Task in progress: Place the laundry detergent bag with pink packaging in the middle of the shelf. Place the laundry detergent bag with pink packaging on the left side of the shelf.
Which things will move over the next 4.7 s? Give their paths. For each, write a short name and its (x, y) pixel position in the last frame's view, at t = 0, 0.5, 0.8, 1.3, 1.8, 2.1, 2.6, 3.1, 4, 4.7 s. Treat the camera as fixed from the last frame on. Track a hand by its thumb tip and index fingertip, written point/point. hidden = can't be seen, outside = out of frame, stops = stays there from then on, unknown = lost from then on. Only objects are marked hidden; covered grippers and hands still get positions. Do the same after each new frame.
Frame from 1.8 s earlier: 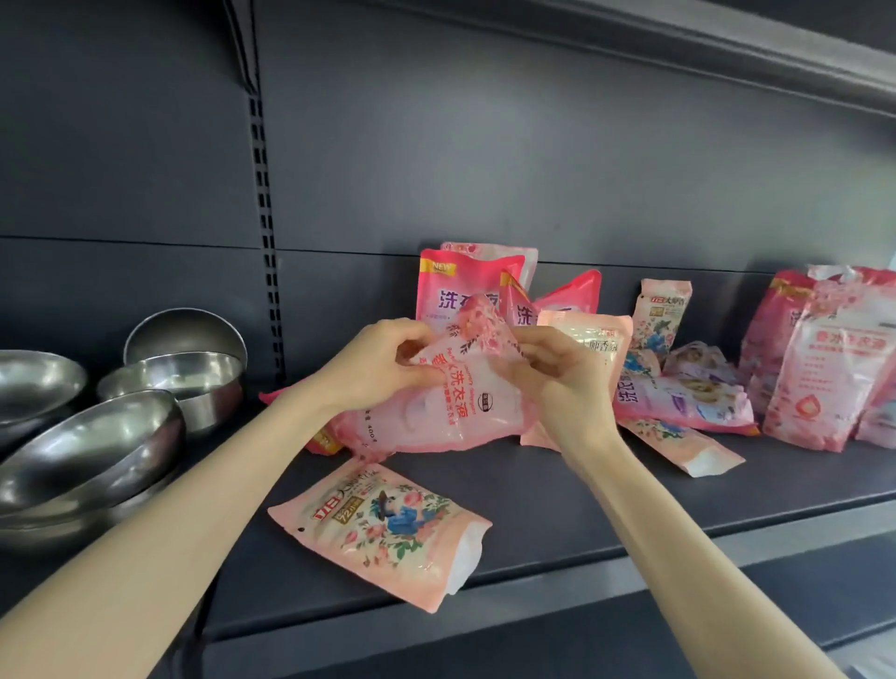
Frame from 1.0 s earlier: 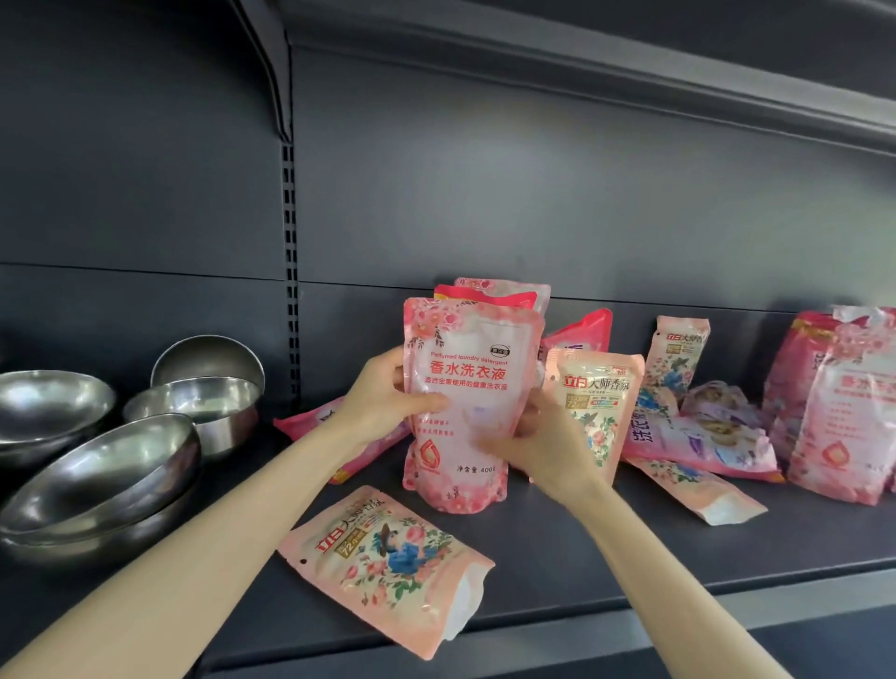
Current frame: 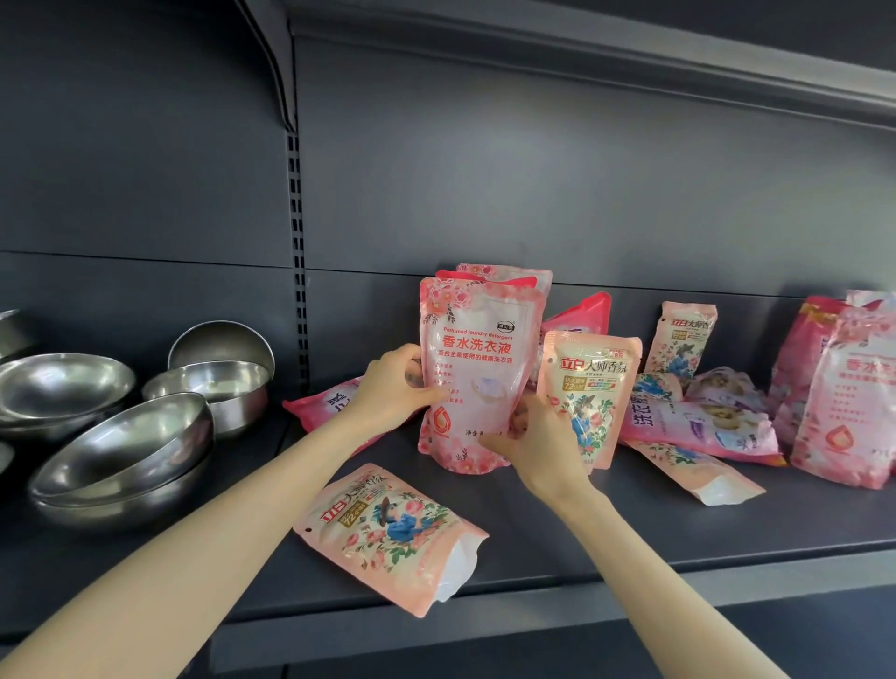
hot pink detergent pouch: (325, 407) (325, 407) (325, 407) (365, 403) (348, 416) (355, 393) (328, 347) (331, 331) (340, 327) (329, 319)
left hand: (454, 389)/(439, 360) (443, 404)/(436, 371) (408, 395)/(400, 375) (350, 412)/(324, 398) (357, 425)/(324, 416) (348, 357)/(347, 351) (353, 365)/(307, 329) (367, 370)/(314, 335) (374, 402)/(331, 364) (412, 383)/(384, 359)
right hand: (480, 431)/(505, 406) (476, 433)/(486, 415) (453, 425)/(458, 410) (366, 427)/(377, 405) (364, 452)/(371, 412) (371, 430)/(368, 390) (358, 311)/(375, 293) (342, 287)/(362, 289) (363, 280)/(360, 275) (424, 278)/(424, 259)

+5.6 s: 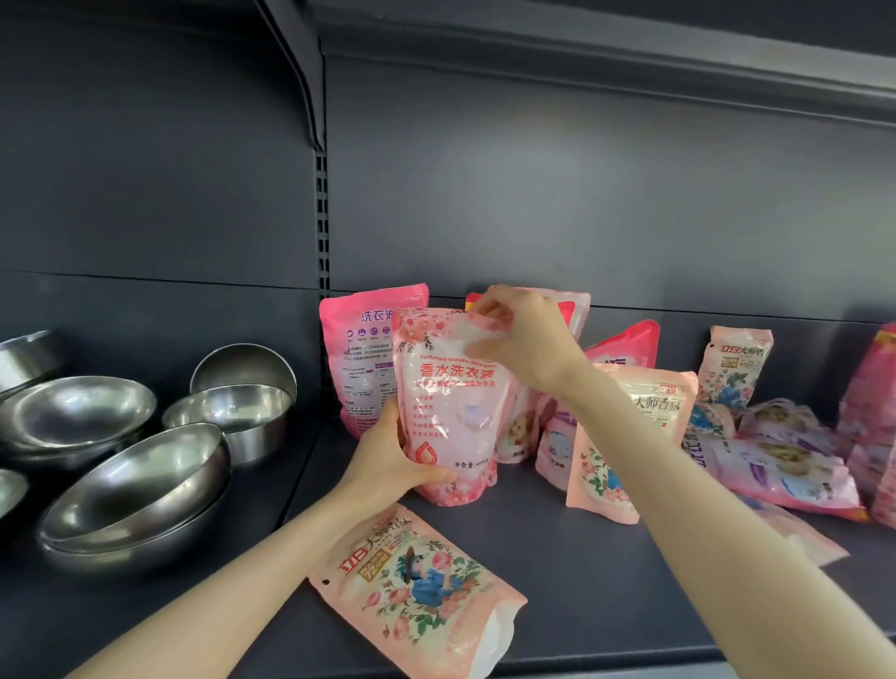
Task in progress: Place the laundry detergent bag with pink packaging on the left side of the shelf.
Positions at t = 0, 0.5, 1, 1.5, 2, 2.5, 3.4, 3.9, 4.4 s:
pale pink perfumed detergent pouch: (451, 403) (437, 398) (431, 396) (430, 393) (433, 402) (427, 400) (438, 397) (427, 398) (427, 397)
left hand: (458, 475)/(428, 400) (426, 480)/(418, 419) (419, 477)/(416, 431) (420, 480)/(417, 435) (423, 477)/(408, 419) (420, 484)/(422, 422) (426, 474)/(423, 428) (424, 477)/(419, 429) (423, 473)/(411, 425)
right hand: (468, 346)/(471, 312) (441, 424)/(456, 391) (438, 436)/(451, 397) (438, 442)/(453, 402) (441, 451)/(461, 399) (441, 454)/(459, 406) (451, 441)/(463, 396) (444, 442)/(455, 397) (443, 440)/(461, 398)

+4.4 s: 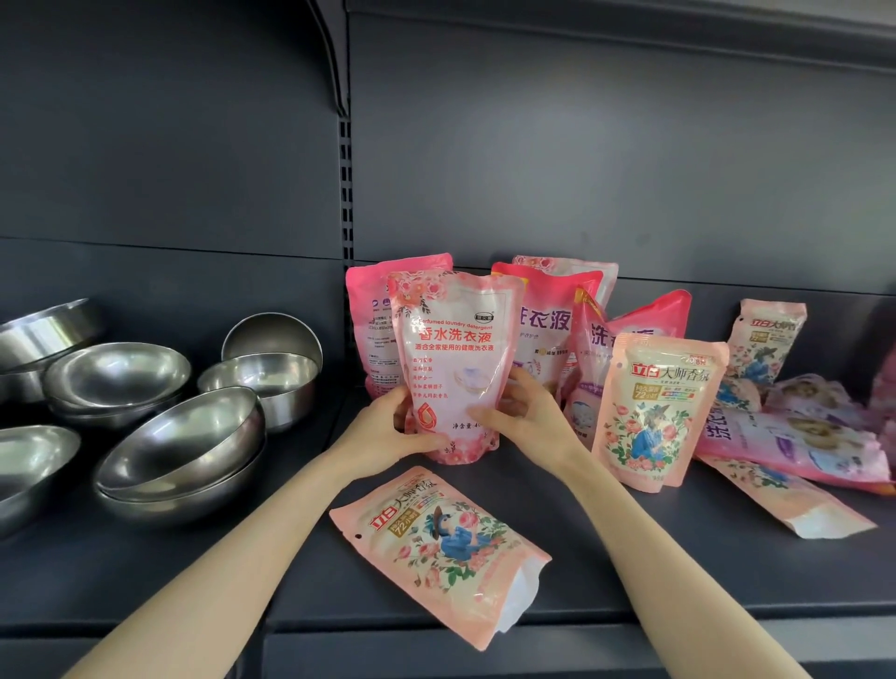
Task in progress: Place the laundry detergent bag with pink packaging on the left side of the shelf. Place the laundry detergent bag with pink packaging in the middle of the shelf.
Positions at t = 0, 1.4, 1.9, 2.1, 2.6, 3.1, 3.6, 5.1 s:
pale pink perfumed detergent pouch: (454, 365) (455, 319) stops
peach floral detergent pouch: (441, 552) (551, 447) (563, 442) (550, 432) (575, 420) stops
hot pink detergent pouch: (791, 447) (791, 447) (791, 447) (791, 447) (791, 447) (791, 447) (771, 441) outside
left hand: (448, 439)/(435, 394) (537, 427)/(514, 329) (537, 457)/(529, 442) (526, 446)/(507, 427) (523, 495)/(493, 478) (785, 495)/(745, 469) (764, 437)/(687, 405) outside
right hand: (468, 408)/(485, 368) (564, 488)/(599, 448) (552, 507)/(558, 438) (540, 493)/(549, 438) (611, 512)/(601, 473) (845, 477)/(830, 463) (802, 433)/(786, 422) outside

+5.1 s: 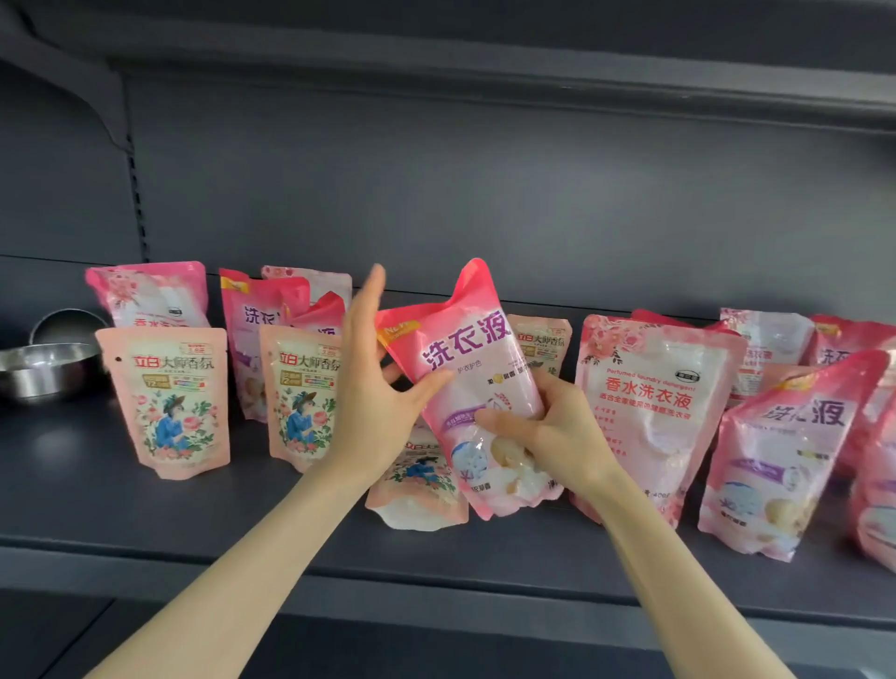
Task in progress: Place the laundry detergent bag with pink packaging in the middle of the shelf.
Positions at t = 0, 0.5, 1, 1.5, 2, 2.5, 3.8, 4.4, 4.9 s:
hot pink detergent pouch: (469, 392) (269, 379) (56, 413) (53, 393) (64, 385) stops
peach floral detergent pouch: (417, 487) (417, 487) (417, 487) (417, 487) (417, 487) (417, 487) (426, 451) (427, 402) (417, 406)
left hand: (451, 365)/(383, 264) (252, 336)/(230, 308) (37, 361)/(28, 336) (8, 318)/(6, 305) (19, 347)/(13, 329) outside (433, 471)/(418, 444) (425, 425)/(412, 375) (427, 427)/(415, 395)
right hand: (480, 419)/(488, 395) (244, 421)/(289, 363) (24, 472)/(104, 403) (20, 453)/(104, 409) (5, 447)/(116, 423) (110, 443)/(149, 421) (455, 470)/(458, 427) (469, 395)/(477, 378) (465, 400)/(499, 376)

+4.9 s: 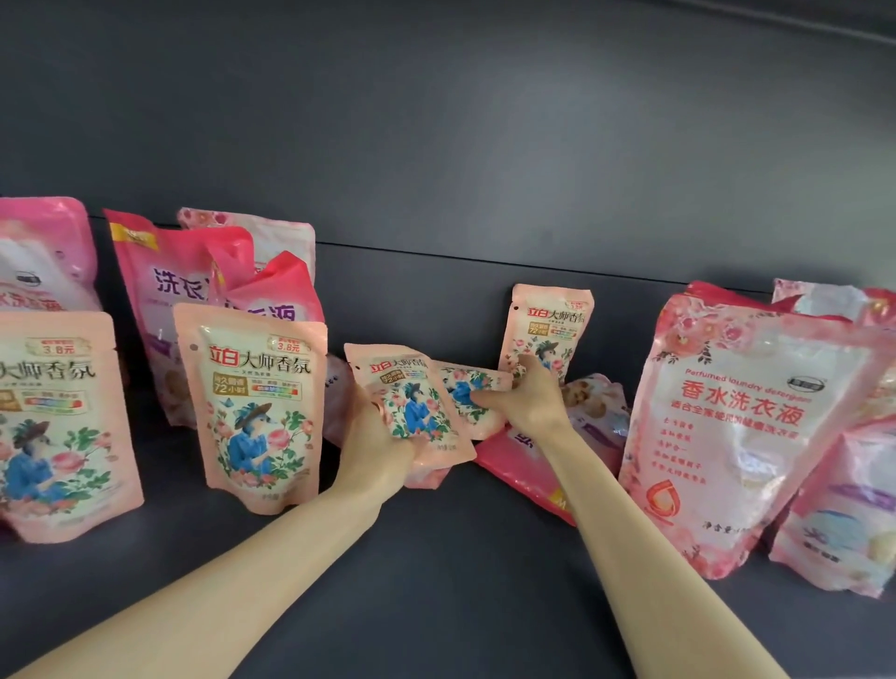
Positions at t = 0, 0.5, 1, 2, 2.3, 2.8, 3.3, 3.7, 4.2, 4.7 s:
peach floral detergent pouch: (410, 406) (413, 387) (447, 372) outside outside outside outside outside outside outside
peach floral detergent pouch: (472, 396) (475, 374) (533, 320) (208, 557) (173, 440) (173, 455) (188, 480) (202, 476) (191, 461) (178, 467)
left hand: (427, 436)/(410, 395) (427, 434)/(381, 360) (457, 417)/(411, 349) outside outside outside outside outside outside outside
right hand: (469, 394)/(508, 362) (465, 391)/(496, 369) (521, 364)/(568, 343) (150, 649)/(167, 563) (143, 548)/(173, 483) (153, 552)/(210, 494) (167, 576)/(216, 521) (164, 554)/(237, 491) (129, 548)/(231, 471) (158, 579)/(229, 510)

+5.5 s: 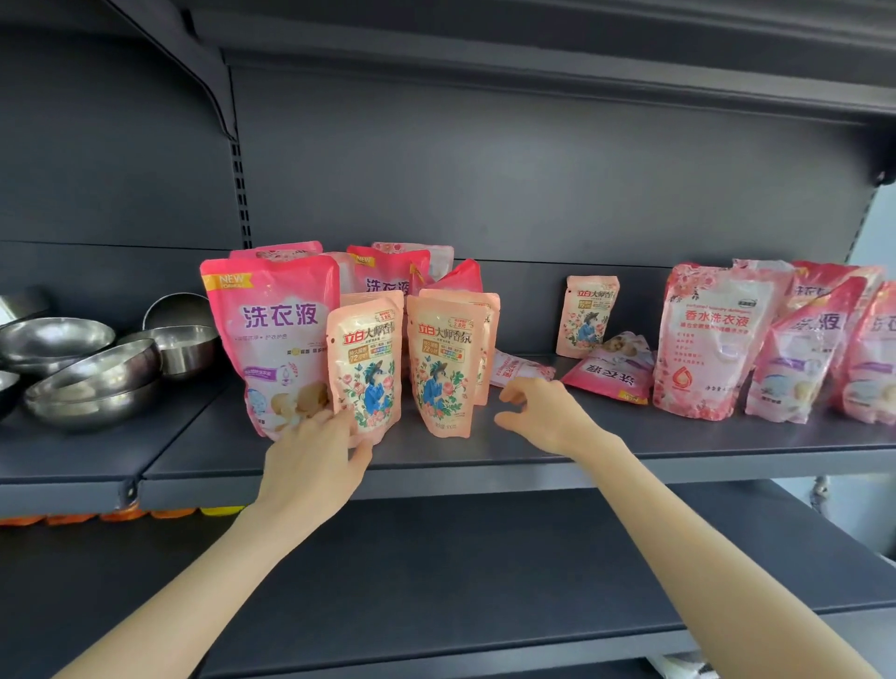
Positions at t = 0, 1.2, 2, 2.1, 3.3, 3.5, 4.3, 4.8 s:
pale pink perfumed detergent pouch: (518, 370) (518, 370) (515, 346) (519, 341) (538, 321) (527, 312) (509, 307) (514, 304)
left hand: (372, 423)/(357, 410) (557, 393)/(533, 388) (542, 346)/(539, 352) (556, 345)/(537, 339) (544, 350)/(520, 329) (530, 337)/(507, 326) (515, 352)/(486, 322) (529, 352)/(503, 330)
right hand: (496, 413)/(501, 394) (557, 384)/(545, 369) (553, 359)/(552, 364) (558, 346)/(556, 352) (552, 322)/(552, 306) (539, 314)/(542, 303) (530, 320)/(531, 301) (551, 325)/(548, 315)

